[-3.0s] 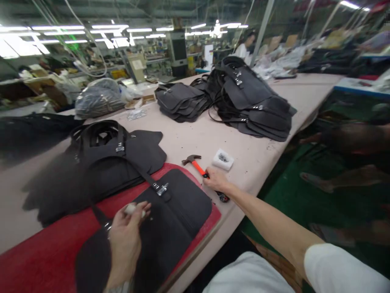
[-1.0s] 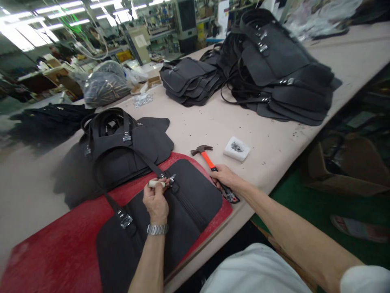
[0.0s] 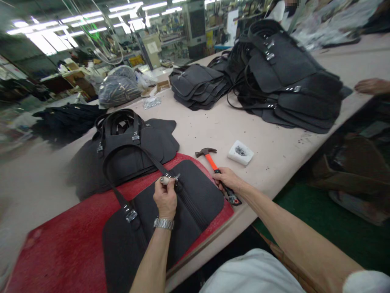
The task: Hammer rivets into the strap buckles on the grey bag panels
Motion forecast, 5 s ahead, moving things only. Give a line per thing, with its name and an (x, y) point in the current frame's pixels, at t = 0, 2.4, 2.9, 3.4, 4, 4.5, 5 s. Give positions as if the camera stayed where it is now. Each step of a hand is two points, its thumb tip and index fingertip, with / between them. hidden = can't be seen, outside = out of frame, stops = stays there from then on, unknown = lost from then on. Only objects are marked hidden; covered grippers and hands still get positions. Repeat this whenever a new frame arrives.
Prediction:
claw hammer with orange and black handle: (218, 172) hidden (210, 168) (215, 169) (195, 174) outside hidden
small metal rivet punch: (166, 181) hidden (145, 182) (120, 228) (125, 225) (131, 225) (132, 225)
grey bag panel with strap: (163, 220) hidden (169, 224) (184, 221) stops

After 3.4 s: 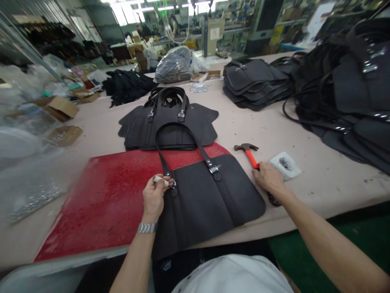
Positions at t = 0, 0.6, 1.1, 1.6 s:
claw hammer with orange and black handle: (257, 168) (251, 162) (170, 183) (173, 146)
small metal rivet punch: (160, 181) (164, 180) (168, 183) (168, 183)
left hand: (163, 178)/(162, 176) (169, 181)/(170, 176) (172, 185)/(173, 182) (173, 186)/(174, 183)
right hand: (255, 169)/(258, 169) (246, 154)/(247, 160) (196, 182)/(202, 184) (196, 170)/(203, 175)

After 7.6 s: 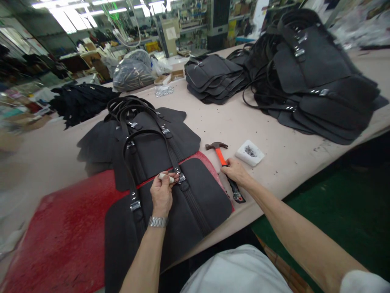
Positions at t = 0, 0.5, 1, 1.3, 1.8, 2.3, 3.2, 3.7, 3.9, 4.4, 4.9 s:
claw hammer with orange and black handle: (226, 168) (226, 168) (227, 167) (221, 167) (208, 161) (245, 113) (236, 174) (236, 174) (236, 172) (237, 176) (224, 179)
small metal rivet punch: (165, 177) (168, 177) (172, 179) (176, 175) (179, 178) (179, 177) (179, 179) (145, 181) (111, 213) (116, 215) (124, 212)
left hand: (169, 174)/(168, 173) (171, 175)/(171, 174) (180, 179)/(180, 177) (183, 176)/(180, 175) (185, 180)/(184, 177) (185, 180)/(184, 177) (186, 174)/(187, 173) (155, 186)/(155, 175) (118, 207)/(119, 203) (119, 212)/(122, 208) (130, 211)/(133, 206)
right hand: (224, 169)/(225, 168) (224, 169)/(225, 168) (223, 169)/(225, 167) (216, 161)/(218, 170) (210, 174)/(215, 176) (213, 164)/(215, 170) (187, 193)/(184, 176) (212, 175)/(214, 164) (229, 172)/(233, 164) (231, 171)/(235, 168) (217, 166)/(221, 170)

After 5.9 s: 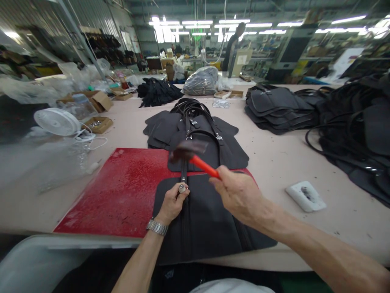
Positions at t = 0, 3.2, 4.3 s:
claw hammer with orange and black handle: (213, 173) (272, 198) (272, 198)
small metal rivet punch: (182, 189) hidden (171, 181)
grey bag panel with strap: (207, 151) (207, 151) (205, 201)
right hand: (213, 181)/(220, 187) (223, 195)/(222, 183) (245, 206)/(242, 194)

